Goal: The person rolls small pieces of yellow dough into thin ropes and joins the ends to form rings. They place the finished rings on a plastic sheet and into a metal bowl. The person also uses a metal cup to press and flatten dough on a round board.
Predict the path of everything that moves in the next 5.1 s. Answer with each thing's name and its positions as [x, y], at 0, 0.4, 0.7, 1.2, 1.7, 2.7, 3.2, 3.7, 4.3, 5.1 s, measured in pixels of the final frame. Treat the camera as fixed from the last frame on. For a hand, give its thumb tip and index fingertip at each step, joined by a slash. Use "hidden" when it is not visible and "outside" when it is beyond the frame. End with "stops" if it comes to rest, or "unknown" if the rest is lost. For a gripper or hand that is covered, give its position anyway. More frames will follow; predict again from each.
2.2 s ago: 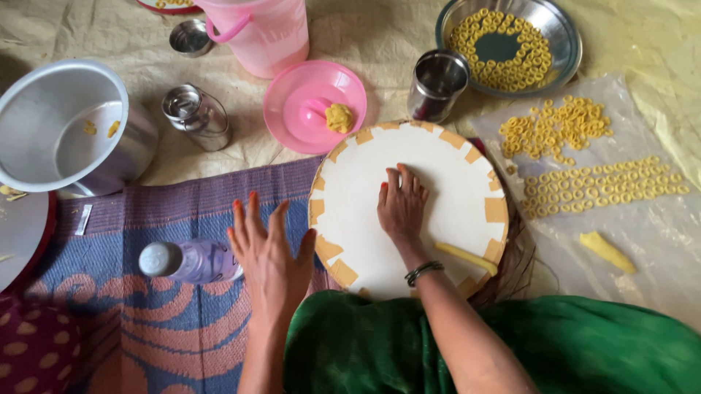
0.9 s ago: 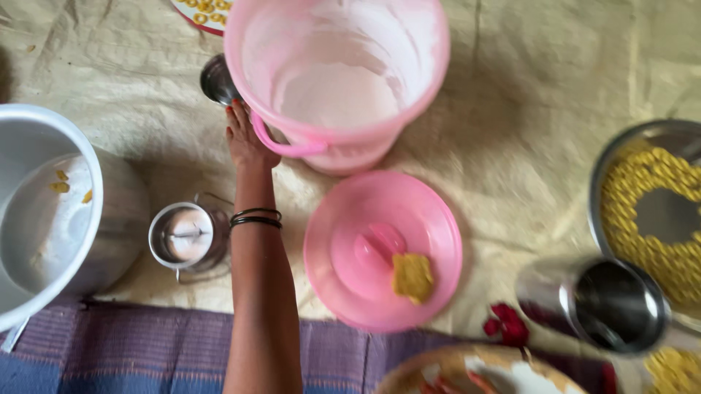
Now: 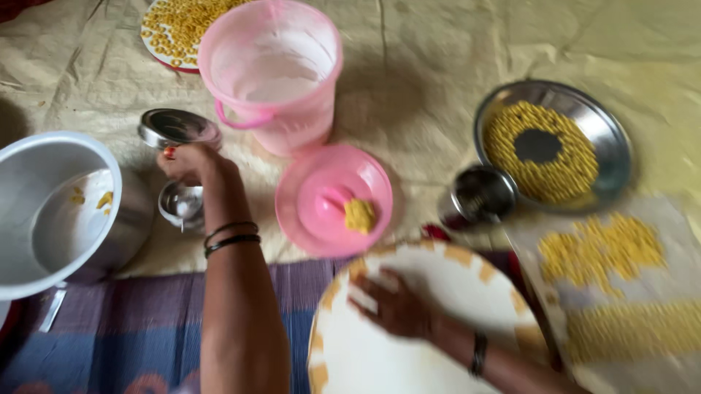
small shallow steel cup: [180, 129] [334, 205] [386, 313] [434, 325] [441, 366] outside outside outside outside outside
round white board with taped edge: [427, 339] [427, 339] [427, 339] [427, 339] [427, 339] [433, 361] [456, 367] outside outside outside
thin yellow dough rope: [505, 358] [505, 358] [505, 358] [505, 358] outside outside stops
left hand: [176, 153]/[173, 145] [299, 206]/[315, 209] [346, 280]/[359, 288] [389, 292]/[401, 303] [386, 310]/[390, 317] [358, 340]/[339, 343] [380, 355]/[362, 354] [406, 359]/[357, 328] [402, 342]/[351, 326] outside
right hand: [371, 313]/[350, 299] [418, 295]/[419, 277] [443, 325]/[438, 308] [438, 352]/[439, 342] outside outside/[522, 379] outside/[538, 370] outside/[479, 351] outside outside

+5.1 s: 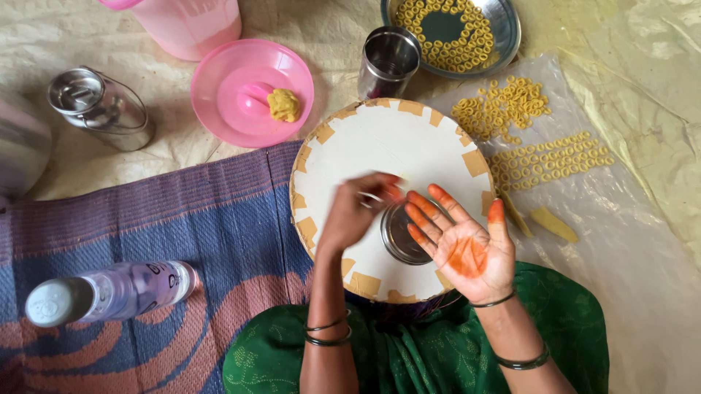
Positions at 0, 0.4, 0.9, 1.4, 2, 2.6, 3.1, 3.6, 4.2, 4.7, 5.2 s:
left hand: [398, 199]/[403, 178] [418, 195]/[415, 185] [408, 177]/[416, 173] [395, 172]/[402, 178] [407, 180]/[413, 172] [391, 161]/[406, 167] [413, 172]/[414, 163] [399, 163]/[409, 168] [415, 165]/[418, 168] [401, 159]/[424, 171] [408, 168]/[404, 170]
right hand: [501, 199]/[431, 189] [495, 196]/[438, 169] [484, 190]/[432, 168] [455, 198]/[429, 165] [467, 186]/[439, 161] [465, 180]/[427, 160] [469, 176]/[435, 156] [452, 187]/[441, 152] [479, 176]/[423, 154] [474, 185]/[420, 169] [474, 189]/[423, 167]

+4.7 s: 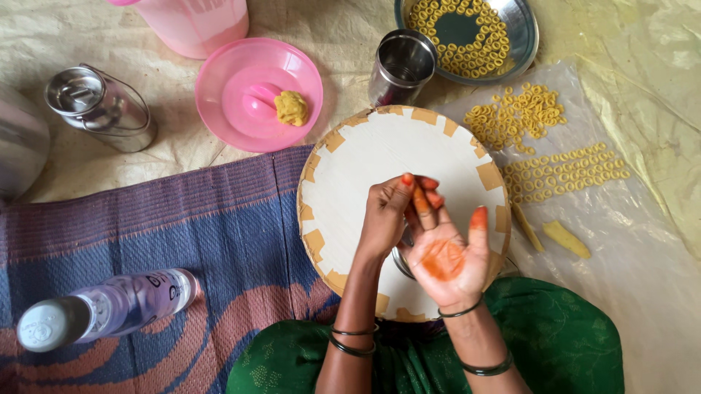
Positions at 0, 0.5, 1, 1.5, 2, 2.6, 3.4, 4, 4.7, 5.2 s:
left hand: [410, 175]/[433, 188] [416, 184]/[411, 185] [437, 187]/[428, 185] [417, 179]/[427, 192] [395, 177]/[414, 196] [418, 184]/[425, 184] [432, 191]/[433, 188] [433, 191]/[425, 169] [431, 195]/[426, 201] [417, 176]/[430, 191]
right hand: [485, 205]/[429, 186] [485, 210]/[432, 184] [498, 197]/[439, 166] [478, 206]/[426, 171] [463, 223]/[421, 184] [482, 210]/[425, 189] [489, 214]/[434, 189] [485, 211]/[437, 177] [504, 205]/[453, 161] [509, 206]/[443, 167]

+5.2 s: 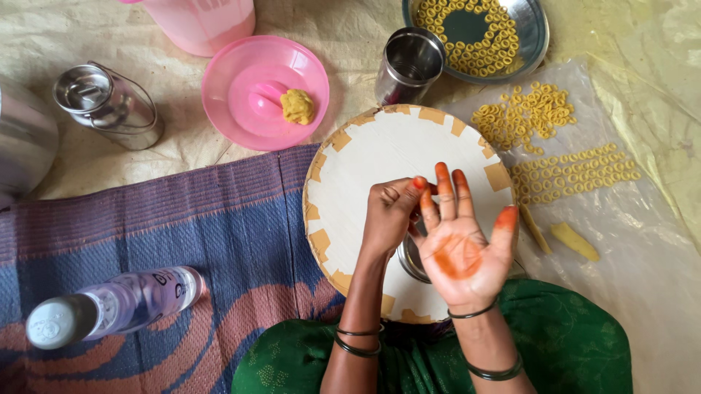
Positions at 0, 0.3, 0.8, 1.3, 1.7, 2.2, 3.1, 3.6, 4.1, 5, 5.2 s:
left hand: [424, 177]/[436, 191] [448, 211]/[449, 187] [426, 175]/[437, 194] [344, 172]/[407, 146] [357, 199]/[400, 166] [390, 222]/[409, 206] [429, 220]/[431, 217] [433, 221]/[443, 213] [439, 230]/[437, 216] stops
right hand: [518, 209]/[451, 168] [526, 200]/[464, 169] [503, 196]/[445, 169] [446, 208]/[436, 226] [401, 193]/[400, 210] [392, 217]/[403, 185] [451, 214]/[381, 187] [443, 220]/[389, 188] [450, 226]/[396, 191] [448, 224]/[401, 202] [448, 225]/[399, 201]

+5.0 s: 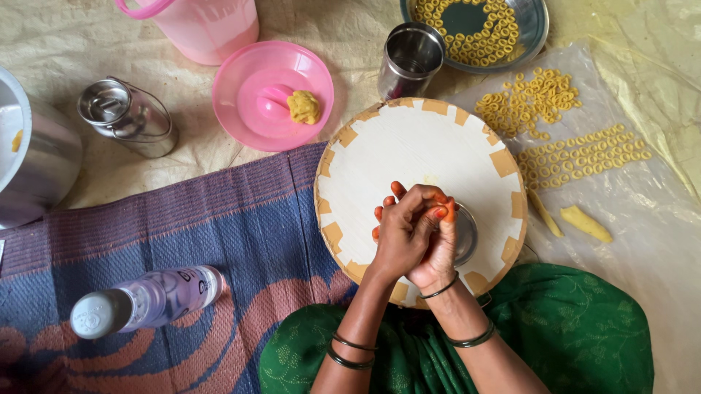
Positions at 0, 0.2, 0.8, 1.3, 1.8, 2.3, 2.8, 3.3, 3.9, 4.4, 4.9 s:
small shallow steel cup: [462, 232] [462, 232] [462, 232] [462, 232] [462, 232] [462, 232] [434, 247] [462, 271] [463, 260] [456, 263] [437, 214]
left hand: [443, 211]/[442, 200] [444, 210]/[446, 198] [457, 223]/[447, 216] [456, 225]/[445, 217] [457, 227]/[445, 211] [379, 194]/[380, 160] [372, 191]/[340, 155] [367, 190]/[308, 166] [378, 192]/[312, 162] stops
right hand: [453, 205]/[407, 188] [453, 205]/[405, 187] [475, 209]/[402, 186] [471, 202]/[397, 187] [467, 205]/[395, 188] [439, 190]/[431, 196] [405, 263]/[438, 201] [431, 290]/[445, 236] [424, 286]/[435, 227] [419, 288]/[430, 229] [402, 231]/[418, 185]

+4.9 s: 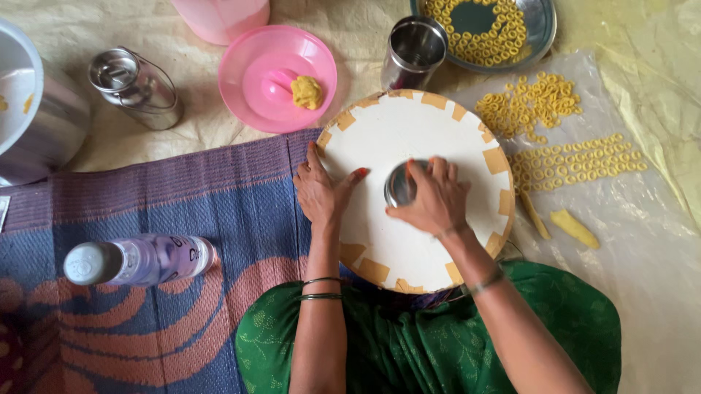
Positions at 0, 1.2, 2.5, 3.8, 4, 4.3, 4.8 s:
small shallow steel cup: [411, 187] [406, 180] [436, 182] [430, 200] [422, 178] [434, 223] [434, 223]
right hand: [391, 215]/[410, 172] [387, 211]/[402, 164] [417, 213]/[430, 168] [408, 233]/[420, 186] [405, 206]/[417, 171] [416, 259]/[424, 207] [420, 260]/[425, 214]

